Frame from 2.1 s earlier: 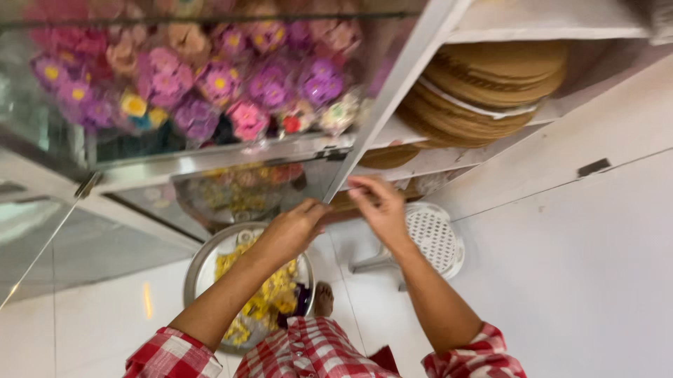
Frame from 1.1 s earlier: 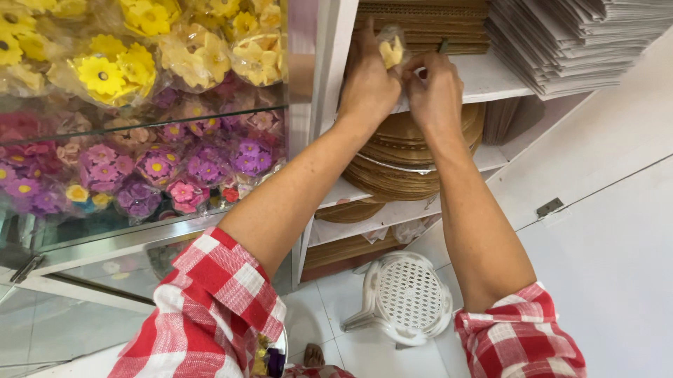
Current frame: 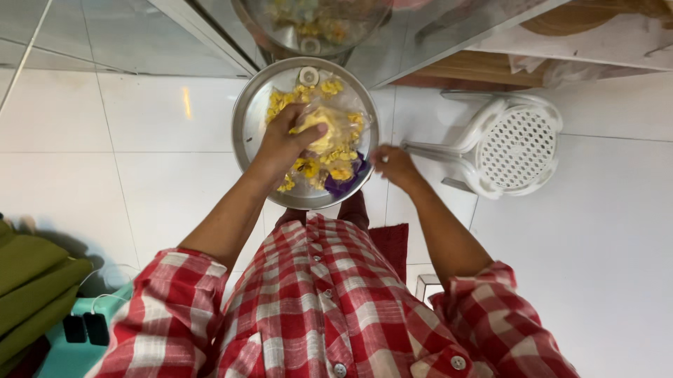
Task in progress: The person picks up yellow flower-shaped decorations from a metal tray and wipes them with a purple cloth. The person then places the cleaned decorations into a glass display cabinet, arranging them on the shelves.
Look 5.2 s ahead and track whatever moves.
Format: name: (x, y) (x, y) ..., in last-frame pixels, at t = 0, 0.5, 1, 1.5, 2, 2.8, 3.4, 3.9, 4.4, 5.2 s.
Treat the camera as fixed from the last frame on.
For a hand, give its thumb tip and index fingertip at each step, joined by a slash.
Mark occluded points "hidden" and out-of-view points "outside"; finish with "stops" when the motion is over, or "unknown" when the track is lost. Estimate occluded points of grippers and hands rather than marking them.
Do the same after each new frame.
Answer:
wrapped pale yellow flower cluster decoration: (320, 130) (277, 170) (272, 169) (267, 167) (273, 160) (334, 107) (294, 110) (265, 116) (330, 135) (323, 124)
purple cloth: (345, 181) (345, 181) (339, 182) (336, 188) (347, 177) (376, 120) (298, 113) (272, 162) (368, 98) (403, 152)
left hand: (325, 124)/(314, 110) (278, 164)/(272, 161) (272, 164)/(266, 160) (268, 162)/(261, 158) (273, 155)/(265, 151) (339, 124)/(324, 93) (329, 112)/(316, 78) (315, 130)/(287, 69) (323, 161)/(308, 107) (316, 149)/(295, 86)
right hand: (373, 163)/(370, 157) (357, 188)/(359, 190) (342, 173)/(354, 173) (341, 171)/(359, 164) (347, 171)/(361, 166) (367, 95)/(390, 77) (310, 117)/(310, 73) (319, 145)/(263, 106) (372, 93)/(363, 24) (387, 107)/(420, 34)

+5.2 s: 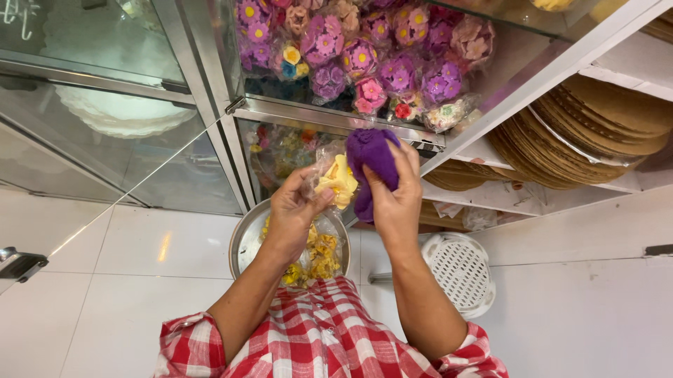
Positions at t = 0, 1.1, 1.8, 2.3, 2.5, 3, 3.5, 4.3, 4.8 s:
wrapped pale yellow flower cluster decoration: (336, 182) (328, 181) (368, 172) (335, 173) (344, 185) (335, 153) (339, 196) (337, 153) (327, 152)
purple cloth: (372, 166) (366, 175) (397, 189) (371, 185) (381, 169) (353, 187) (362, 172) (337, 193) (345, 180)
left hand: (333, 191)/(325, 167) (335, 190)/(329, 165) (345, 185)/(351, 152) (354, 184)/(338, 146) (347, 189)/(336, 157) (325, 164)/(334, 144) (335, 174)/(348, 164) (325, 171)/(321, 148) (332, 170)/(339, 153)
right hand: (365, 166)/(374, 140) (360, 186)/(366, 160) (398, 173)/(405, 158) (363, 188)/(372, 160) (373, 176)/(382, 148) (358, 201)/(348, 173) (361, 187)/(361, 157) (336, 209)/(336, 179) (343, 194)/(344, 167)

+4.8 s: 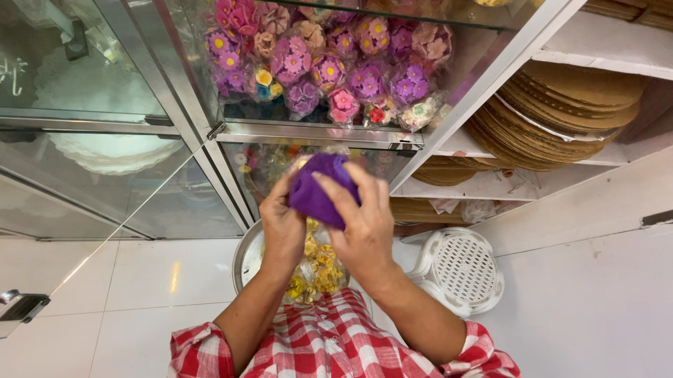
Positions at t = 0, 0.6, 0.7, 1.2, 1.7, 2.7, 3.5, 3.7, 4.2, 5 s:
wrapped pale yellow flower cluster decoration: (303, 165) (325, 185) (322, 182) (341, 171) (384, 76) outside hidden hidden hidden hidden
purple cloth: (322, 189) (368, 180) (367, 183) (388, 164) (438, 120) outside outside outside outside outside
left hand: (309, 181)/(314, 164) (307, 173)/(311, 157) (305, 170)/(309, 157) (348, 190)/(331, 143) (385, 95)/(359, 35) outside outside outside outside outside
right hand: (323, 203)/(318, 177) (367, 163)/(368, 152) (365, 165)/(368, 155) (378, 152)/(393, 127) (436, 97)/(444, 81) outside outside outside outside outside

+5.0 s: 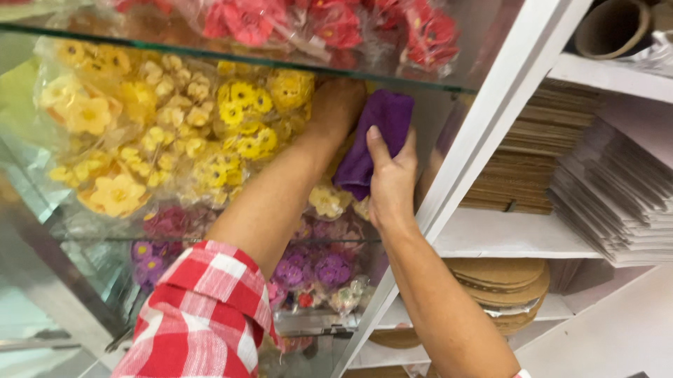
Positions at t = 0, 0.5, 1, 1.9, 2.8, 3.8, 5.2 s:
purple cloth: (373, 141) (364, 197) (303, 351) outside outside outside outside
right hand: (370, 125)/(388, 110) (365, 174)/(387, 157) (297, 353)/(310, 321) outside outside outside outside

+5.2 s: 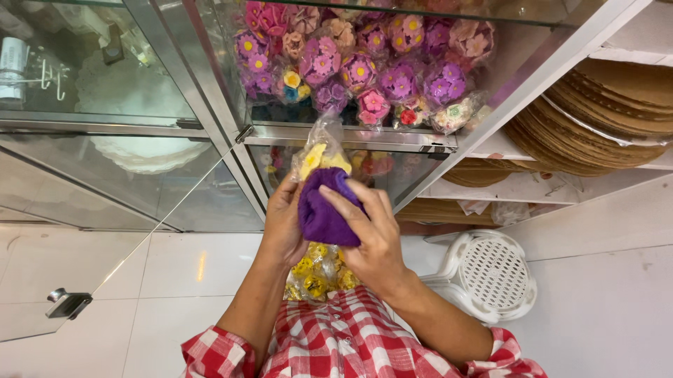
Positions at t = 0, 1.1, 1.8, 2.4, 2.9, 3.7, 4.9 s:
wrapped pale yellow flower decoration: (321, 161) (389, 145) (397, 138) (397, 162) (374, 144) (388, 143) (395, 160)
purple cloth: (329, 207) (440, 151) (456, 144) (452, 158) (421, 176) (444, 176) (462, 160)
left hand: (305, 181)/(314, 164) (380, 156)/(380, 127) (398, 171)/(357, 97) (403, 188)/(394, 128) (401, 181)/(382, 121) (406, 167)/(377, 100) (390, 177)/(395, 119)
right hand: (336, 217)/(329, 187) (422, 153)/(440, 125) (444, 148)/(464, 115) (438, 167)/(456, 131) (412, 191)/(421, 154) (426, 189)/(443, 153) (447, 172)/(467, 129)

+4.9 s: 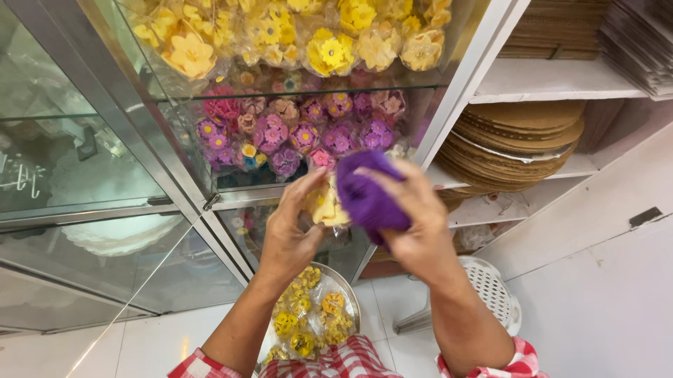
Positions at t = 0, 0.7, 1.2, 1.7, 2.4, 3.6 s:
wrapped pale yellow flower decoration: (329, 203) (292, 117) outside outside hidden hidden
purple cloth: (371, 193) (355, 136) (321, 4) outside outside outside
left hand: (331, 218)/(320, 171) (300, 143)/(277, 108) (256, 5)/outside outside outside outside
right hand: (366, 205)/(365, 170) (339, 147)/(341, 104) outside outside outside outside

